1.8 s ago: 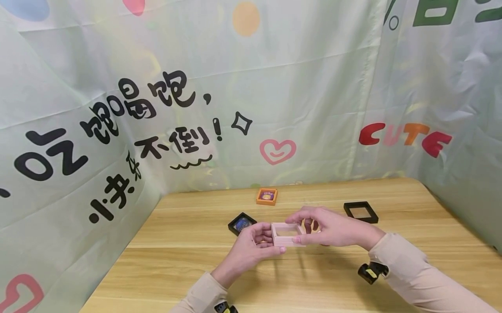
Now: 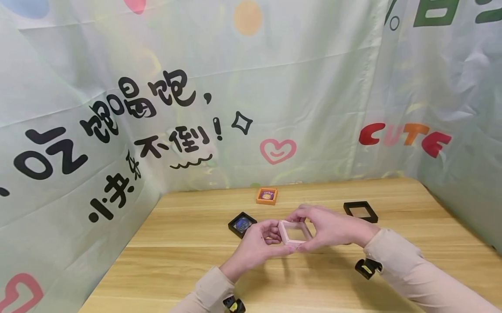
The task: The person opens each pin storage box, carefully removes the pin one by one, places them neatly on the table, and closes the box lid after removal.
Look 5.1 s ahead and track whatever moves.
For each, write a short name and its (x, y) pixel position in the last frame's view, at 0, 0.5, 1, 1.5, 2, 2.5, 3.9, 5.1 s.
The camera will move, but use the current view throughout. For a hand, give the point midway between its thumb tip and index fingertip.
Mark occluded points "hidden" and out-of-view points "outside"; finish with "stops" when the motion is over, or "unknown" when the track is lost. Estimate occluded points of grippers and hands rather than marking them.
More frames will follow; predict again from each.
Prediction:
pink square pin box: (295, 233) (297, 228) (300, 224) (306, 220) (318, 212) (326, 212) (335, 213) (336, 213)
left hand: (296, 240) (296, 234) (294, 229) (294, 233) (295, 234) (294, 236) stops
right hand: (295, 240) (298, 235) (301, 230) (308, 224) (318, 216) (326, 215) (338, 217) (339, 218)

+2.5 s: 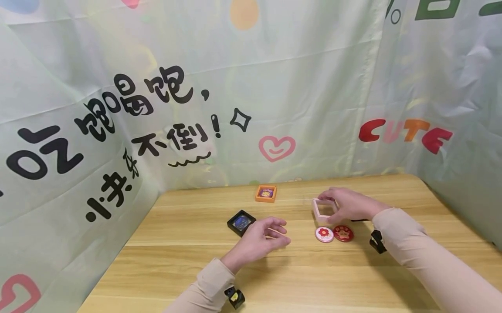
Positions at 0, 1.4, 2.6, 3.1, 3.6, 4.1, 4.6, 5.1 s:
pink square pin box: (325, 210) (335, 212) (336, 211) (333, 210) (338, 210) stops
left hand: (294, 235) (294, 238) (295, 238) (291, 234) (282, 223) (271, 208) (267, 201) (264, 198)
right hand: (325, 213) (338, 215) (339, 215) (329, 213) (312, 208) (293, 205) (282, 202) (278, 205)

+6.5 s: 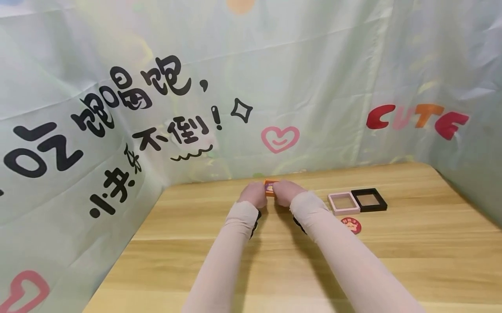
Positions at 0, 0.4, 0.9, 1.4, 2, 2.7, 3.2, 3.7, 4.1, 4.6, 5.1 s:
orange square pin box: (271, 188) (271, 190) (271, 192) (273, 193) (279, 198) (283, 203) (283, 204) (280, 201) (282, 204) (283, 214) (288, 227)
purple round pin: (270, 188) (271, 190) (271, 192) (273, 193) (278, 197) (282, 202) (283, 202) (280, 200) (282, 204) (283, 215) (288, 227)
left hand: (266, 198) (266, 199) (267, 201) (268, 205) (271, 212) (276, 217) (281, 206) (281, 201) (283, 206) (284, 219) (288, 231)
right hand: (283, 199) (285, 199) (285, 199) (288, 201) (288, 205) (291, 209) (291, 208) (285, 203) (285, 207) (287, 218) (292, 231)

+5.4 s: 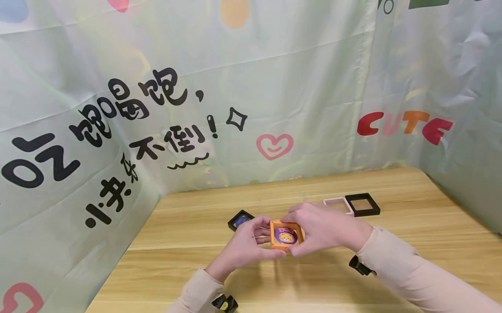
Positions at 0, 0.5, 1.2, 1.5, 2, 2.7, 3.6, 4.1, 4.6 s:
right hand: (291, 241) (296, 245) (300, 251) (301, 251) (305, 249) (300, 251) (302, 249) (302, 245) (299, 238)

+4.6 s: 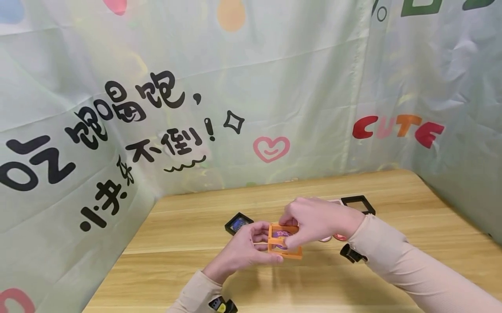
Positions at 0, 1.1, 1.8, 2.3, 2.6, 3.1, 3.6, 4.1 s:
orange square pin box: (285, 241) (283, 232) (282, 229) (283, 227) (281, 225) (279, 223) stops
purple round pin: (282, 239) (283, 234) (282, 233) (283, 233) (281, 233) (279, 231) stops
left hand: (286, 246) (285, 239) (283, 238) (284, 237) (282, 237) (281, 236) (279, 235) (278, 232)
right hand: (296, 240) (287, 221) (285, 214) (283, 210) (282, 207) (289, 201) (296, 212) (280, 232)

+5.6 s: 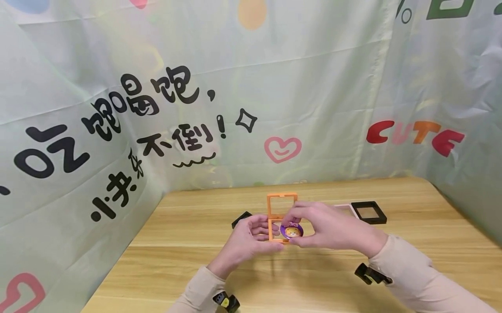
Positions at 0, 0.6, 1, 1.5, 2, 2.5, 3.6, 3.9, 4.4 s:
orange square pin box: (284, 219) (275, 211) (276, 211) (276, 212) (277, 212) (277, 213) (278, 214) (280, 216) (281, 219)
purple round pin: (292, 230) (304, 227) (310, 229) (310, 234) stops
left hand: (283, 232) (275, 226) (276, 226) (276, 227) (276, 227) (276, 228) (278, 229) stops
right hand: (291, 236) (304, 232) (308, 233) (309, 240) (311, 245) (311, 244) (302, 212) (299, 207) (292, 205)

